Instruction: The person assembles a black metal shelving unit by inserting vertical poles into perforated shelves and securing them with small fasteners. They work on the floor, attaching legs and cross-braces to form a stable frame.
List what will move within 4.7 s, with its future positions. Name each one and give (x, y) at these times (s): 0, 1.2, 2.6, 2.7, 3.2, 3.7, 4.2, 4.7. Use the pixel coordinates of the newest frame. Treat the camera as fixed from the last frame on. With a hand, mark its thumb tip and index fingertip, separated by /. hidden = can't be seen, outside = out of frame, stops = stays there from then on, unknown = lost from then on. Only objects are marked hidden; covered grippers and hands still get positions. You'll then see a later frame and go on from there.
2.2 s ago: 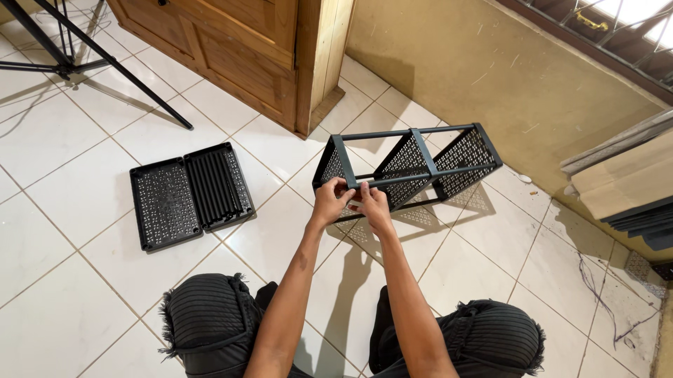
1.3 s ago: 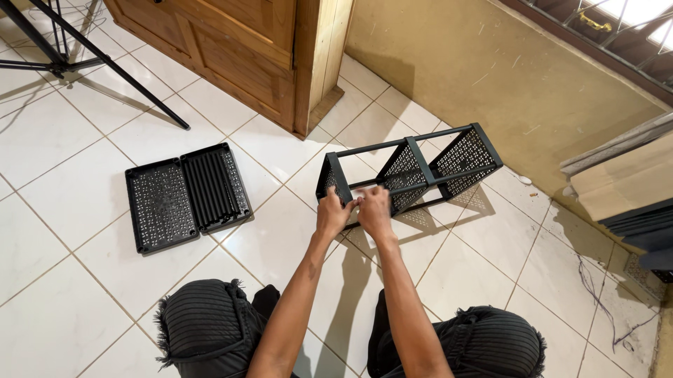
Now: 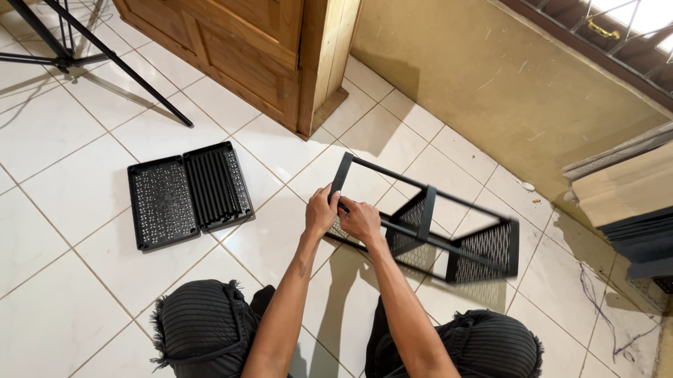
black three-tier shelving unit: (414, 225) (416, 244) (417, 246) (416, 244) (415, 246) (416, 245) (418, 245) (416, 240)
right hand: (340, 210)/(339, 201) (336, 195)/(345, 197) (336, 201)/(344, 202) (337, 203)/(344, 203) (340, 214)/(343, 208) (341, 211)/(345, 205) (342, 206)/(345, 199) (341, 199)/(345, 194)

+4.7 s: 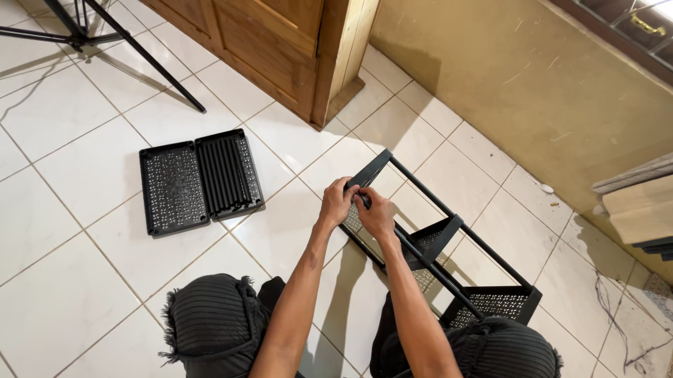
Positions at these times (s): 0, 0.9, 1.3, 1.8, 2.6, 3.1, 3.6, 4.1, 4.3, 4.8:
black three-tier shelving unit: (431, 242) (430, 243) (431, 244) (434, 242) (437, 239) (437, 235) (431, 232) (434, 231) (430, 229) (415, 226)
left hand: (356, 186)/(350, 179) (352, 180)/(350, 178) (358, 186)/(352, 181) (357, 187)/(353, 182) (370, 187)/(365, 172) (369, 189)/(363, 169) (370, 181)/(362, 157) (373, 181)/(367, 157) (368, 179)/(362, 156) (351, 175)/(352, 151)
right hand: (355, 197)/(360, 191) (351, 195)/(358, 193) (357, 200)/(359, 198) (354, 199)/(358, 194) (367, 193)/(374, 185) (369, 186)/(377, 179) (374, 179)/(375, 167) (379, 176)/(381, 164) (380, 178)/(383, 166) (348, 211)/(350, 198)

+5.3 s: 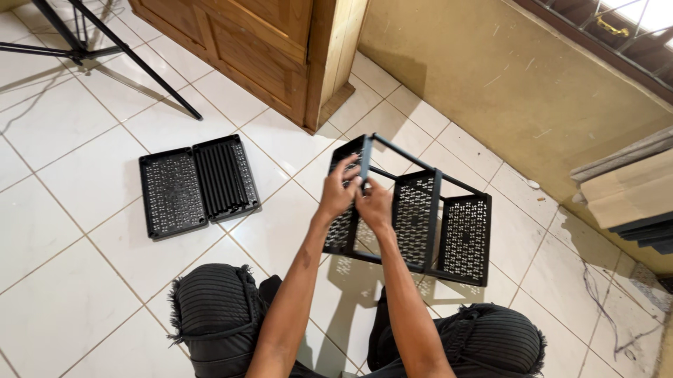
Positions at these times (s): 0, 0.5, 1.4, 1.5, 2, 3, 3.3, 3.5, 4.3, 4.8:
black three-tier shelving unit: (412, 218) (420, 217) (410, 203) (410, 200) (413, 200) (414, 215) stops
left hand: (357, 179)/(354, 157) (376, 233)/(372, 202) (354, 186)/(347, 171) (353, 180)/(346, 165) (359, 178)/(355, 171) (351, 176)/(351, 174) (354, 177)/(349, 177) (356, 178)/(350, 178) (360, 182)/(350, 176) (357, 185)/(342, 189)
right hand: (356, 187)/(362, 177) (381, 173)/(388, 171) (351, 188)/(352, 183) (350, 191)/(352, 182) (357, 185)/(362, 184) (350, 187)/(359, 188) (353, 190)/(357, 185) (356, 190)/(359, 182) (359, 194)/(357, 184) (355, 197)/(358, 183)

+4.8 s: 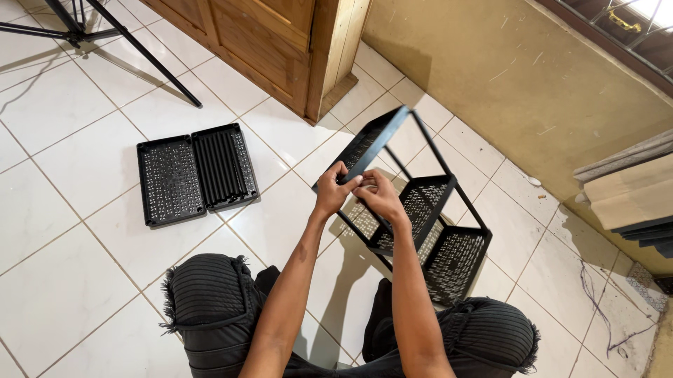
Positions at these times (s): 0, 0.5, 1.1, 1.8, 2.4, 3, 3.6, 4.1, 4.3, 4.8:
black three-tier shelving unit: (417, 211) (423, 219) (433, 220) (430, 210) (420, 190) (420, 191) (425, 182) (412, 183) (409, 181) (413, 176)
left hand: (359, 177)/(344, 181) (372, 194)/(351, 187) (354, 192)/(345, 182) (359, 184)/(349, 179) (348, 171)/(342, 168) (352, 183)/(344, 179) (359, 184)/(353, 179) (352, 178)/(348, 180) (344, 177)/(338, 178) (358, 171)/(345, 174)
right hand: (356, 190)/(359, 175) (367, 167)/(376, 160) (382, 160)/(391, 151) (379, 170)/(386, 155) (361, 186)/(379, 171) (351, 203)/(357, 196) (365, 182)/(371, 167) (356, 182)/(366, 171) (340, 201)/(349, 177) (359, 192)/(360, 167)

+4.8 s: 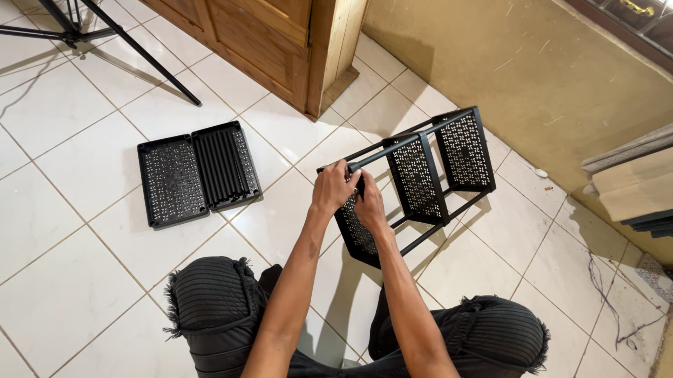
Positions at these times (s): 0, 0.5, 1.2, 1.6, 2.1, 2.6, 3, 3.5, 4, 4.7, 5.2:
black three-tier shelving unit: (415, 178) (400, 153) (402, 146) stops
left hand: (358, 173)/(345, 176) (369, 172)/(361, 155) (391, 190)/(381, 164) (376, 189)/(378, 174) (358, 182)/(332, 169) (355, 175)/(343, 179) (361, 175)/(344, 180) (368, 180)/(355, 188) (363, 178)/(356, 189) (379, 178)/(367, 176) (376, 185)/(363, 189)
right hand: (360, 195)/(360, 169) (368, 187)/(369, 160) (413, 174)/(390, 166) (393, 169)/(384, 165) (372, 177)/(397, 167) (364, 180)/(374, 171) (384, 169)/(380, 170) (400, 165)/(387, 171) (400, 165)/(388, 173) (397, 167)/(384, 176) (403, 169)/(391, 178)

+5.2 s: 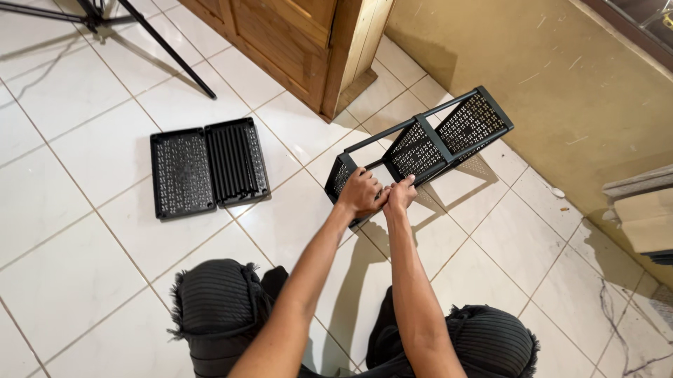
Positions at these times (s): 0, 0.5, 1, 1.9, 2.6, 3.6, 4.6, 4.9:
black three-tier shelving unit: (416, 152) (414, 149) (411, 150) (411, 149) (407, 182) (406, 212) stops
left hand: (387, 191)/(373, 194) (384, 193)/(374, 194) (363, 171)/(338, 174) (347, 163)/(347, 171) (326, 159)/(320, 166) (323, 148)/(319, 163) (325, 148)/(322, 163) (321, 157)/(322, 167)
right hand: (414, 176)/(402, 184) (413, 172)/(400, 182) (394, 178)/(417, 176) (374, 179)/(382, 196) (338, 191)/(337, 191) (325, 185)/(325, 172) (326, 184)/(327, 170) (329, 180)/(336, 177)

